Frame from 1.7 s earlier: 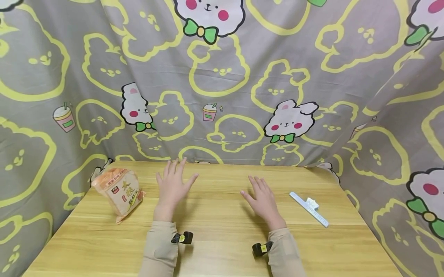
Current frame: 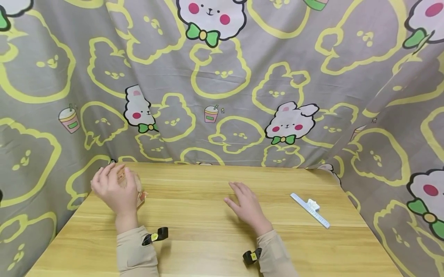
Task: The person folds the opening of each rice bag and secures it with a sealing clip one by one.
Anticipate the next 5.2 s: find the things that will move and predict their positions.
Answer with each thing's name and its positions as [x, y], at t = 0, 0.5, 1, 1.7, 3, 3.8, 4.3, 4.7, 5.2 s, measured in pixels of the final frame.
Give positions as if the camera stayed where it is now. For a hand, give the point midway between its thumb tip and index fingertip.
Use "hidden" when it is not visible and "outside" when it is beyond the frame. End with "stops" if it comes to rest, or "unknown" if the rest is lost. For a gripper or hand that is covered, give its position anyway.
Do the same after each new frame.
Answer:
orange and cream rice bag: [125, 189] [125, 189] [125, 189] [122, 192] [122, 192] [121, 191] [128, 188] [136, 184] [146, 182]
left hand: [121, 167] [107, 172] [107, 173] [108, 174] [108, 175] [106, 174] [114, 169] [126, 165] [136, 163]
right hand: [227, 192] [222, 195] [220, 196] [202, 202] [175, 199] [167, 196] [163, 194] [163, 190] [167, 183]

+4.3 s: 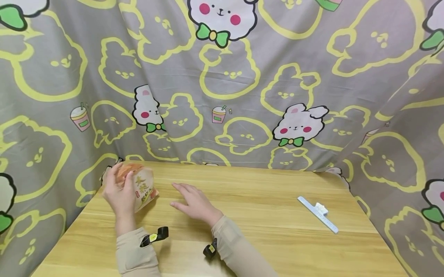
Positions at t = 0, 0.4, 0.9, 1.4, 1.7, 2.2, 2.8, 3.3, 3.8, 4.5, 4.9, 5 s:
orange and cream rice bag: [137, 187] [145, 184] [155, 182] [165, 181] [171, 181] [175, 180] [185, 180] [195, 180] [204, 181] [209, 181] [212, 181] [214, 181]
left hand: [123, 168] [135, 164] [145, 162] [155, 161] [161, 160] [167, 160] [178, 160] [190, 160] [199, 161] [204, 161] [208, 162] [210, 161]
right hand: [170, 194] [170, 190] [174, 182] [178, 179] [182, 178] [188, 180] [198, 181] [206, 181] [214, 181] [219, 182] [223, 183] [224, 183]

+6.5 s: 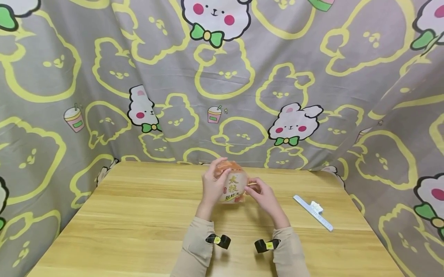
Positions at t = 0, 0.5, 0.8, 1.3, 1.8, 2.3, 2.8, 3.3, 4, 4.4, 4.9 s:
orange and cream rice bag: [232, 183] [237, 186] [240, 187] [242, 188] stops
left hand: [229, 165] [236, 169] [238, 170] [240, 172] [241, 170] [241, 170] [239, 169] [239, 170] [242, 172] [245, 174] [248, 176]
right hand: [246, 187] [252, 190] [254, 191] [256, 192] [256, 193] [255, 193] [256, 193] [257, 189] [256, 182] [253, 180] [252, 181]

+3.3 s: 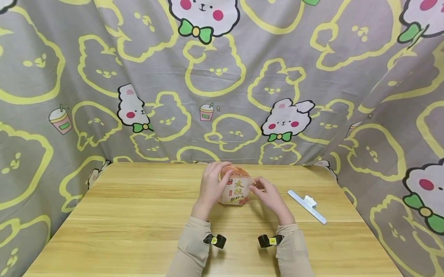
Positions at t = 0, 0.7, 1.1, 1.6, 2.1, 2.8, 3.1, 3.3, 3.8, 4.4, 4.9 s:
left hand: [232, 168] [235, 170] [238, 171] stops
right hand: [251, 186] [249, 179] [246, 178] [245, 179] [245, 179] [248, 179] [251, 177] [253, 176] [252, 179] [248, 179] [247, 180]

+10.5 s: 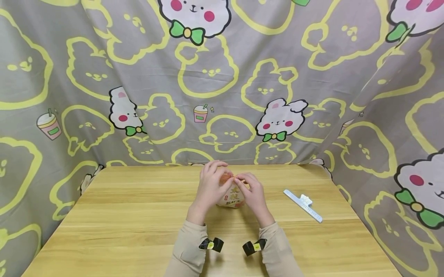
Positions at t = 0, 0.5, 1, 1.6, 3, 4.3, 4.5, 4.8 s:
left hand: [233, 178] [231, 177] [226, 173] [223, 172] [231, 174] stops
right hand: [234, 180] [237, 181] [238, 184] [240, 188] [246, 189] [240, 183] [237, 181] [234, 179]

